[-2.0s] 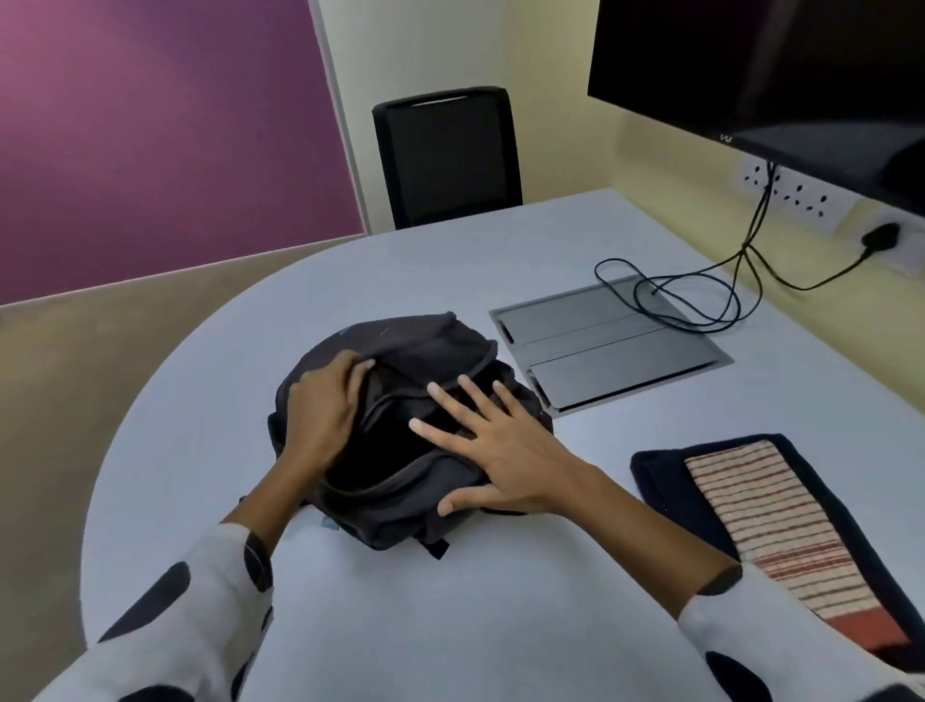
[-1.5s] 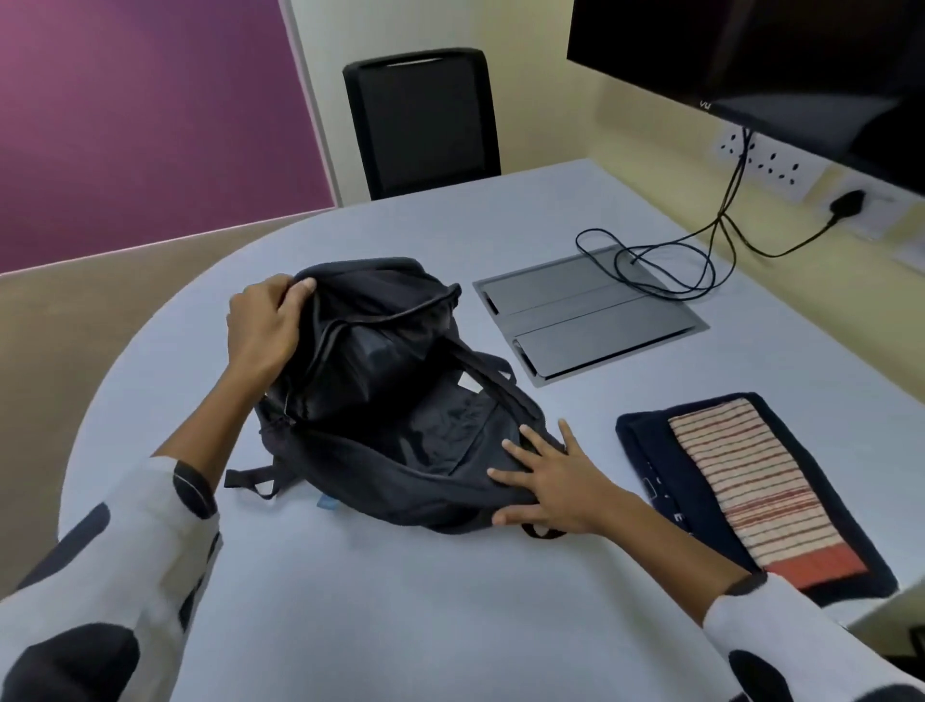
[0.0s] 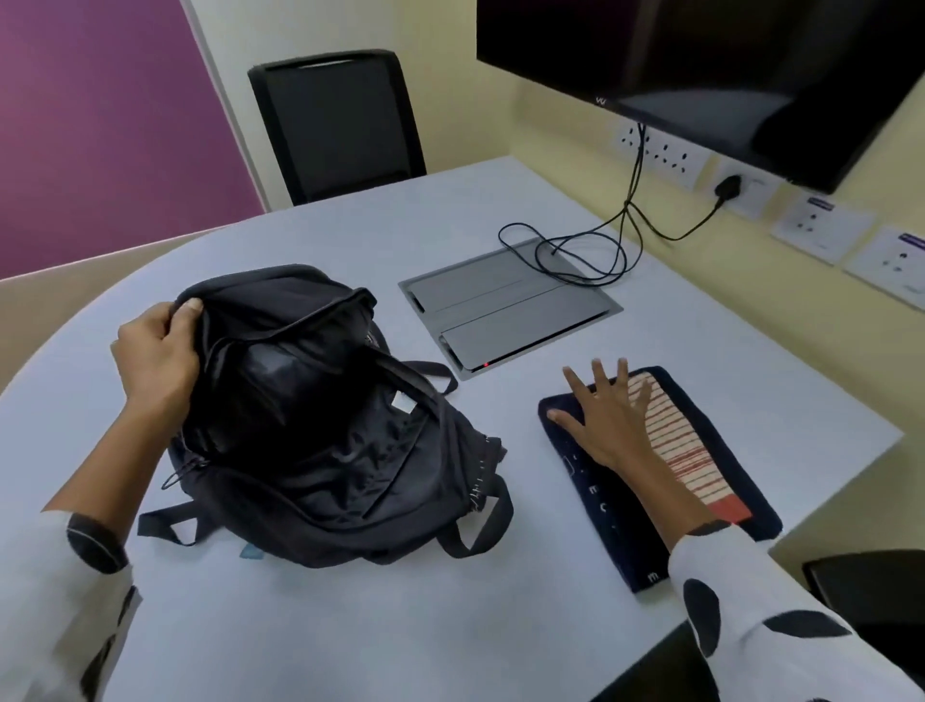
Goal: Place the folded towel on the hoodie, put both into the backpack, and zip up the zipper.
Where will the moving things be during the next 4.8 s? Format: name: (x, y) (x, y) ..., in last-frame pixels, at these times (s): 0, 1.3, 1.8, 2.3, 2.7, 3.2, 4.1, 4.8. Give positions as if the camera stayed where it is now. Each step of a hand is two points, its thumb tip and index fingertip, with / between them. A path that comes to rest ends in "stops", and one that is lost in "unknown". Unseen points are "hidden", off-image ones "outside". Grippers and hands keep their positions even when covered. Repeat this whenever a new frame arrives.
black backpack: (325, 420) (339, 430) (342, 433) (333, 433) (329, 416) (243, 469) (234, 369) (261, 361)
folded navy hoodie: (643, 485) (639, 461) (633, 449) (612, 405) (439, 227) (315, 371) (354, 457) (362, 412)
red and cream striped towel: (679, 449) (643, 434) (639, 422) (654, 359) (534, 294) (331, 367) (330, 450) (321, 437)
left hand: (187, 299)/(187, 340) (231, 327)/(236, 351) (231, 330)/(232, 359) (206, 317)/(209, 356) (193, 293)/(186, 326) (134, 263)/(140, 288) (138, 259)/(155, 279) (120, 260)/(131, 269)
right hand: (550, 408)/(569, 366) (598, 537)/(609, 415) (610, 514)/(617, 425) (601, 377)/(617, 364) (435, 307)/(460, 244) (366, 452)/(327, 426) (278, 485)/(277, 421) (383, 355)/(418, 389)

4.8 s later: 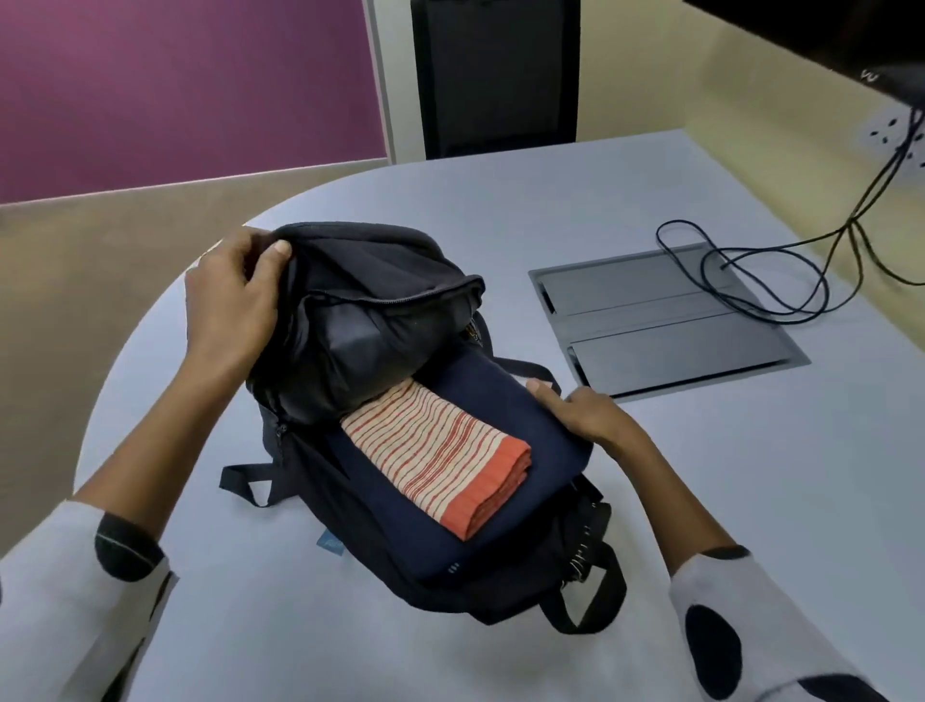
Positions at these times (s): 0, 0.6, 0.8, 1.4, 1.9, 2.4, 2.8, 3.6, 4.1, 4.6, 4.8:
black backpack: (397, 369) (432, 427) (440, 432) (439, 426) (429, 442) (420, 457) (361, 481) (423, 478) (437, 484) (415, 450) (416, 443)
folded navy hoodie: (484, 434) (462, 403) (474, 411) (505, 443) (468, 534) (468, 534) (456, 449) (507, 506) stops
red and cream striped towel: (438, 456) (345, 429) (341, 428) (427, 433) (422, 488) stops
left hand: (279, 237)/(287, 244) (434, 442)/(452, 352) (463, 455)/(460, 373) (549, 478)/(539, 422) (415, 431)/(399, 323) (330, 365)/(337, 332) (292, 372)/(307, 346) (290, 412)/(308, 396) (512, 355)/(491, 276) (471, 335)/(465, 316) (462, 332)/(465, 326)
right hand: (526, 382)/(552, 424) (487, 453)/(510, 413) (542, 434)/(555, 421) (569, 408)/(575, 393) (538, 558)/(567, 545) (496, 579)/(551, 551) (365, 579)/(375, 580) (561, 417)/(546, 399) (484, 395)/(474, 377) (461, 358)/(450, 357) (469, 333)/(462, 347)

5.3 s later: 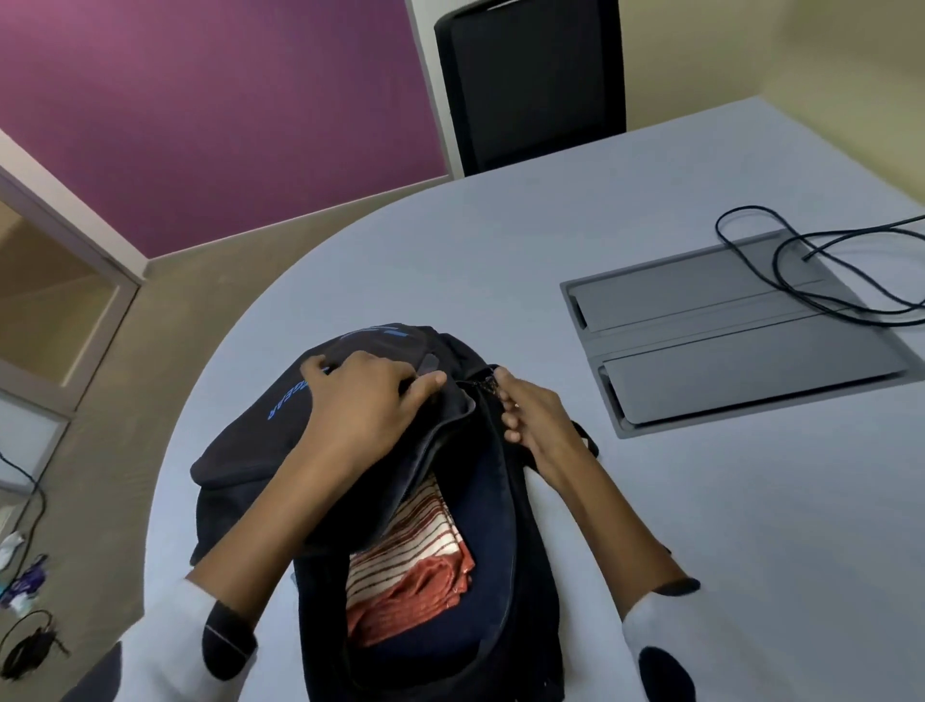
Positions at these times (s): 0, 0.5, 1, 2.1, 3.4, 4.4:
black backpack: (390, 499) (379, 489) (369, 484) (370, 473) (360, 588) (316, 606)
left hand: (443, 368)/(431, 386) (506, 398)/(509, 392) (491, 408)/(507, 403) (487, 445)/(495, 438) (420, 520)/(435, 523) (271, 614)/(292, 611)
right hand: (496, 374)/(498, 399) (551, 409)/(525, 385) (491, 415)/(480, 409) (497, 451)/(467, 408) (478, 501)/(461, 479) (428, 536)/(419, 523)

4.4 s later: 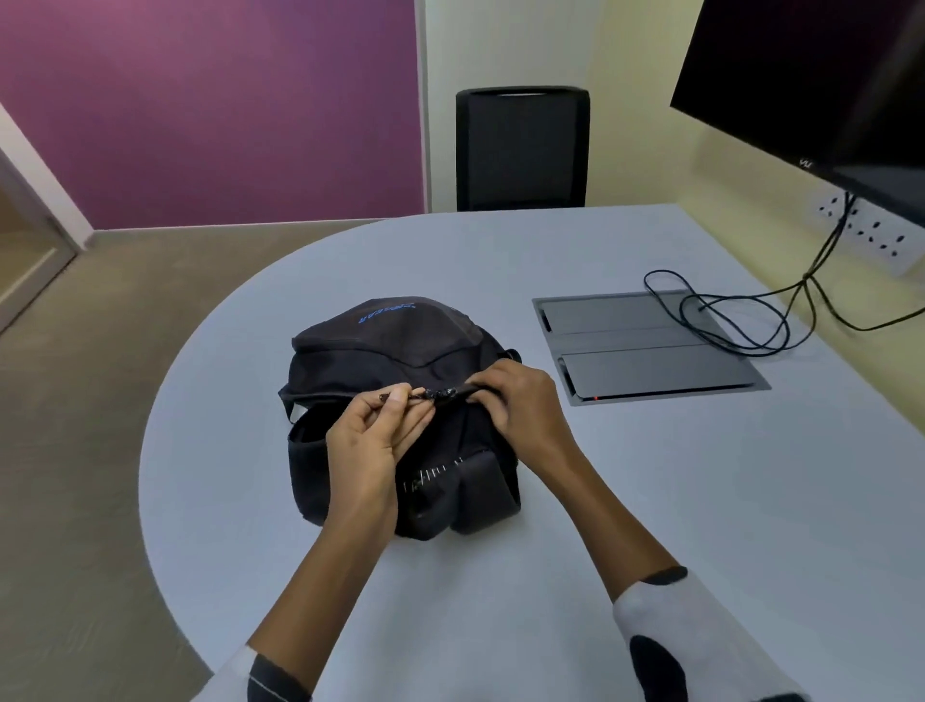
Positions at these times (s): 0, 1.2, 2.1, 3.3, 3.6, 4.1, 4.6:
black backpack: (405, 412) (399, 425) (414, 419) (422, 412) (426, 410) (434, 411) (449, 408)
left hand: (398, 389)/(409, 391) (411, 409)/(418, 405) (301, 421)/(313, 426) (333, 429)/(336, 433) (336, 437)/(340, 438) (326, 419)/(325, 422) (350, 412)/(341, 426)
right hand: (473, 391)/(467, 383) (440, 461)/(434, 410) (435, 446)/(441, 403) (423, 437)/(418, 421) (382, 480)/(379, 444) (396, 461)/(393, 459) (478, 474)/(459, 468)

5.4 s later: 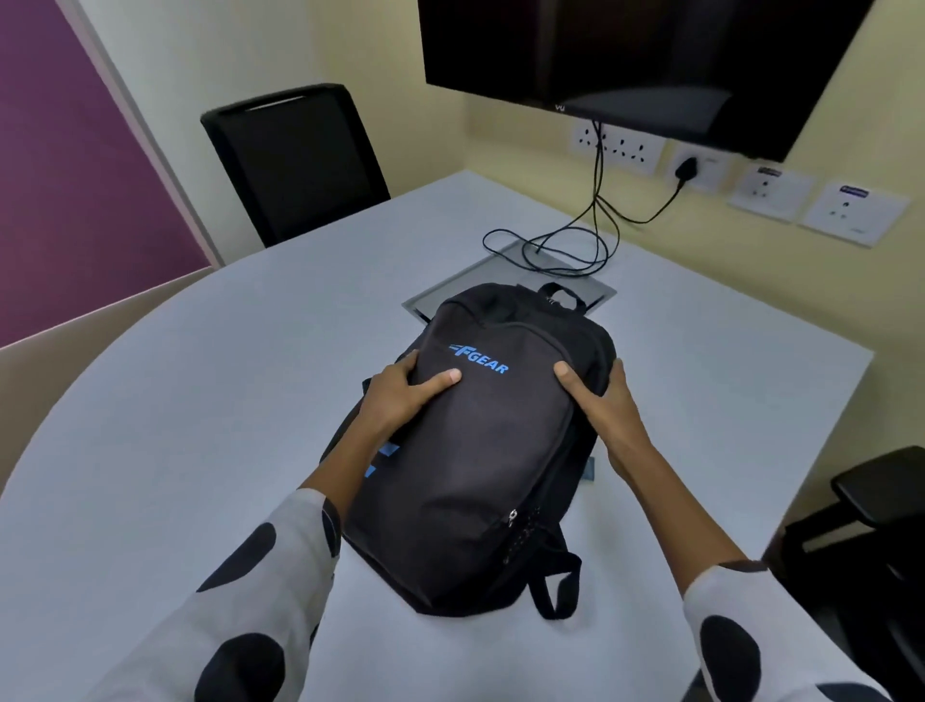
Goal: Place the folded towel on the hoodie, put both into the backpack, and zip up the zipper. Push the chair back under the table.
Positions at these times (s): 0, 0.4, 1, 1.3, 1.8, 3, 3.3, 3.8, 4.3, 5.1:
black backpack: (470, 441) (465, 447) (589, 393) (728, 328) (817, 264) (798, 272) (806, 270) (812, 261) stops
black office chair: (867, 579) (867, 579) (867, 579) (867, 579) (867, 579) (867, 579) (867, 579) (867, 579) outside outside
left hand: (457, 370)/(433, 353) (433, 365)/(438, 381) (566, 305)/(573, 308) (703, 250)/(714, 249) (778, 202)/(777, 200) (820, 327)/(792, 238) (811, 339)/(810, 254) outside outside outside
right hand: (551, 365)/(595, 353) (542, 369)/(551, 375) (705, 300)/(711, 292) (870, 225)/(874, 230) outside (797, 274)/(855, 200) (822, 298)/(876, 215) outside outside outside

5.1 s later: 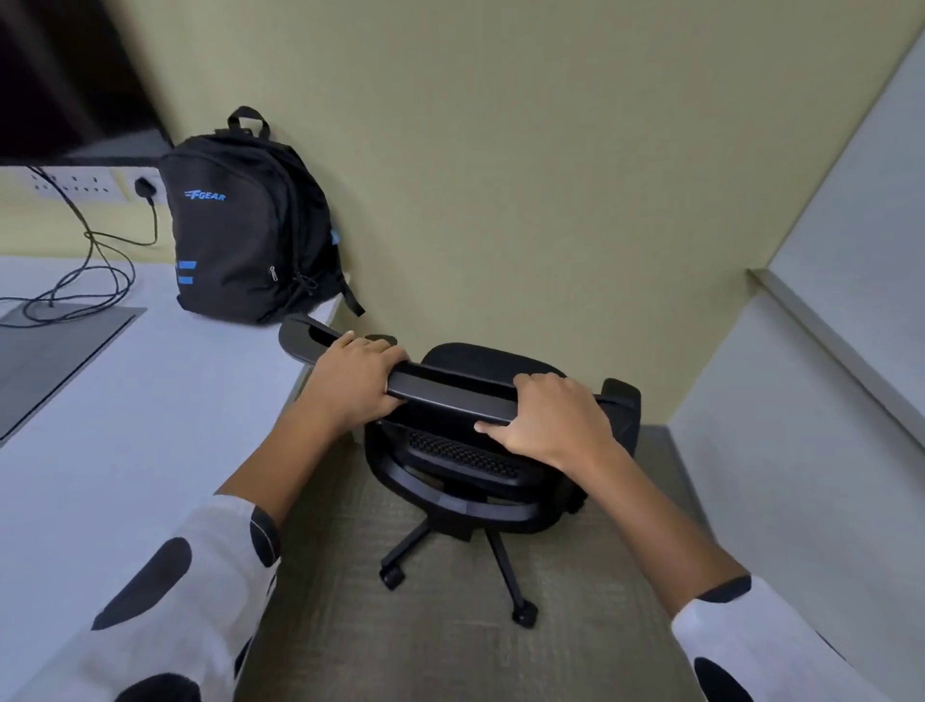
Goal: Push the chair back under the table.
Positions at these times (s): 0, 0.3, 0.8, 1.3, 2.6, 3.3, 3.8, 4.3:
black office chair: (462, 441) (497, 446) (507, 474) (475, 532) (410, 483) (354, 460) (344, 459) (336, 465)
left hand: (403, 388)/(408, 359) (490, 411)/(474, 394) (503, 498)/(498, 485) (516, 574)/(490, 570) (470, 424)/(404, 402) (405, 381)/(341, 379) (386, 387)/(322, 388) (371, 401)/(295, 394)
right hand: (473, 419)/(517, 394) (585, 422)/(596, 393) (622, 464)/(625, 431) (653, 518)/(609, 471) (503, 403)/(447, 341) (417, 353)/(367, 312) (405, 359)/(351, 313) (399, 373)/(343, 326)

